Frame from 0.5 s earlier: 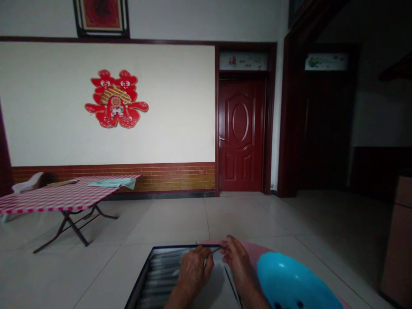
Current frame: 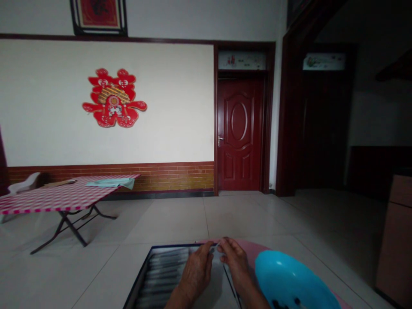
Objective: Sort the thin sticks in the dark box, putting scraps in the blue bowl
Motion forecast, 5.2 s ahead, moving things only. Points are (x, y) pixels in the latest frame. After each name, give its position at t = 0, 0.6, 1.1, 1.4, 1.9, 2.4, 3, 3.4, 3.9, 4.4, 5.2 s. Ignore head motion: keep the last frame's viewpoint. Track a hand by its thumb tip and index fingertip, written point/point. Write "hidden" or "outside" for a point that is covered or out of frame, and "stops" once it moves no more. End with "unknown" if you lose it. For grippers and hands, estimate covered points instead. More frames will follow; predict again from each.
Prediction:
small black pen tip: hidden hidden hidden hidden hidden (245, 243) (213, 243) (211, 245) (210, 248) hidden hidden
left hand: (210, 255)/(215, 242) (207, 257)/(216, 244) (207, 255)/(215, 246) (209, 256)/(215, 247) (209, 255)/(215, 247) (209, 251)/(214, 244) (208, 251)/(213, 244) (207, 252)/(214, 246) (207, 253)/(210, 254) (206, 250)/(209, 251) (208, 256)/(212, 259)
right hand: (223, 239)/(221, 241) (218, 249)/(214, 251) (235, 238)/(230, 236) (287, 277)/(276, 276) (304, 302)/(297, 306) (245, 246)/(245, 250) (215, 240)/(213, 239) (212, 243)/(211, 242) (211, 244)/(211, 244) (211, 244)/(209, 247) unknown

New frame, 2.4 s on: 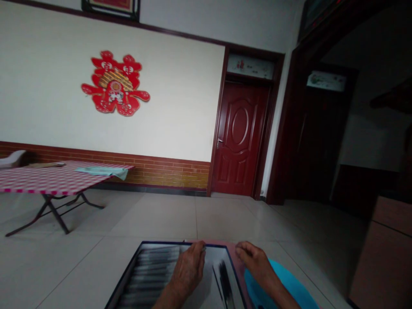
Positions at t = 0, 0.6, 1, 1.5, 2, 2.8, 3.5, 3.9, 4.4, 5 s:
small black pen tip: (238, 246) (206, 243) (204, 245) (203, 249) hidden hidden hidden hidden hidden hidden
left hand: (201, 252)/(207, 245) (200, 251)/(206, 244) (199, 253)/(207, 247) (199, 253)/(202, 254) (198, 250)/(201, 251) (200, 256)/(203, 260) stops
right hand: (238, 249)/(237, 254) (209, 241)/(206, 240) (206, 244)/(204, 242) (205, 244)/(203, 245) (205, 245)/(201, 247) unknown

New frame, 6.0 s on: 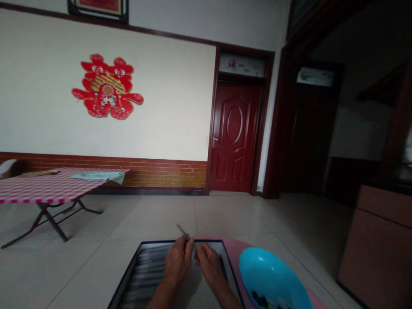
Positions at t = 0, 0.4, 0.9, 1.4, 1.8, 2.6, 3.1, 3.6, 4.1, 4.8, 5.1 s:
translucent pen barrel: (187, 238) (190, 239) (189, 240) (193, 243) (193, 244) (195, 243) (193, 244) (193, 246) (191, 247) (165, 248) hidden
small clear pen cap: hidden hidden hidden hidden hidden (210, 240) (204, 243) (201, 246) (200, 247) hidden hidden
left hand: (190, 241)/(192, 240) (190, 244)/(190, 229) (189, 243)/(191, 233) (193, 248)/(197, 241) (195, 248)/(199, 241) (196, 249)/(202, 240) (197, 251)/(203, 243) (195, 251)/(200, 248) (193, 251)/(197, 256) (171, 252)/(175, 251) (159, 269)/(161, 276)
right hand: (199, 244)/(196, 256) (186, 262)/(183, 267) (207, 253)/(199, 252) (275, 300)/(274, 306) (275, 301)/(278, 308) (211, 235)/(212, 237) (207, 238)/(208, 237) (203, 240)/(204, 239) (203, 242)/(203, 240) (210, 235)/(208, 237) (207, 236)/(205, 238)

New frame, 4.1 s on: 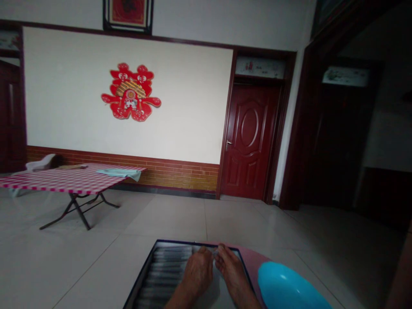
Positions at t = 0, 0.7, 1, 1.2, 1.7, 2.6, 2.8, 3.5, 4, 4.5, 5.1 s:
translucent pen barrel: (206, 252) (180, 249) hidden hidden hidden hidden hidden hidden hidden hidden hidden
translucent pen barrel: hidden hidden hidden hidden hidden (216, 257) (216, 252) (203, 249) (204, 247) (206, 248) (206, 251)
thin black pen refill: hidden hidden hidden hidden hidden hidden hidden hidden (221, 248) (231, 242) (222, 244)
left hand: (208, 257)/(212, 262) (185, 254)/(189, 254) (174, 270)/(176, 278) (174, 277)/(177, 285) (172, 288)/(177, 285) (223, 273)/(222, 255) (214, 258)/(219, 250) (207, 254)/(211, 246) (208, 252)/(210, 245) (209, 257)/(215, 247) (215, 256)/(221, 249)
right hand: (219, 248)/(218, 246) (226, 242)/(223, 244) (223, 243)/(220, 244) (222, 245)/(218, 246) (213, 304)/(206, 308) (221, 253)/(218, 247) (224, 250)/(220, 247) unknown

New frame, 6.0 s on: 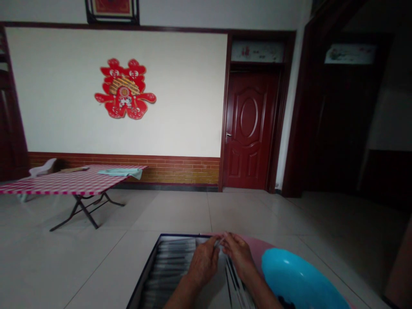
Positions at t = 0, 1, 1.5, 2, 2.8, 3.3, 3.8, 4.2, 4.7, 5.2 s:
translucent pen barrel: (211, 241) (212, 243) (213, 243) (212, 244) (209, 231) (209, 235) stops
small clear pen cap: hidden hidden hidden hidden (226, 231) (223, 232) (219, 233) (217, 237) (224, 233) hidden
left hand: (217, 249)/(222, 236) (214, 249)/(221, 242) (214, 250)/(220, 243) (214, 250)/(221, 242) (211, 232)/(215, 227) (215, 240)/(221, 236) (212, 241)/(217, 234) (209, 240)/(214, 238) (209, 240)/(215, 237) (210, 241)/(218, 233)
right hand: (225, 231)/(224, 235) (295, 274)/(290, 273) outside (299, 282)/(296, 282) (226, 229)/(226, 231) unknown

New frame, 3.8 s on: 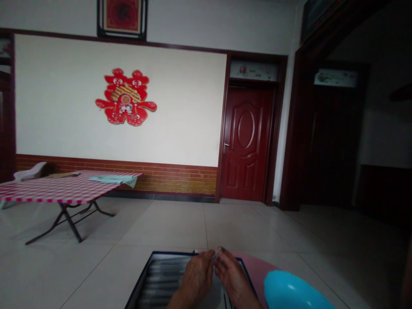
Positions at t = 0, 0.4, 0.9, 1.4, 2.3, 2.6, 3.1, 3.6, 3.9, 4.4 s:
small black pen tip: hidden hidden hidden hidden hidden (252, 271) (218, 249) (215, 254) hidden hidden
left hand: (209, 262)/(215, 253) (206, 260)/(212, 257) (206, 260)/(213, 256) (208, 261)/(216, 251) (208, 262)/(216, 252) (210, 261)/(215, 249) (208, 258)/(214, 250) (208, 261)/(216, 254) (208, 259)/(214, 254) (210, 262)/(214, 262)
right hand: (219, 250)/(218, 251) (218, 250)/(218, 249) (222, 248)/(222, 248) (289, 303)/(285, 296) outside (255, 274)/(252, 274) (220, 252)/(218, 247) (216, 255)/(214, 250) (215, 254)/(213, 251) (217, 254)/(214, 259)

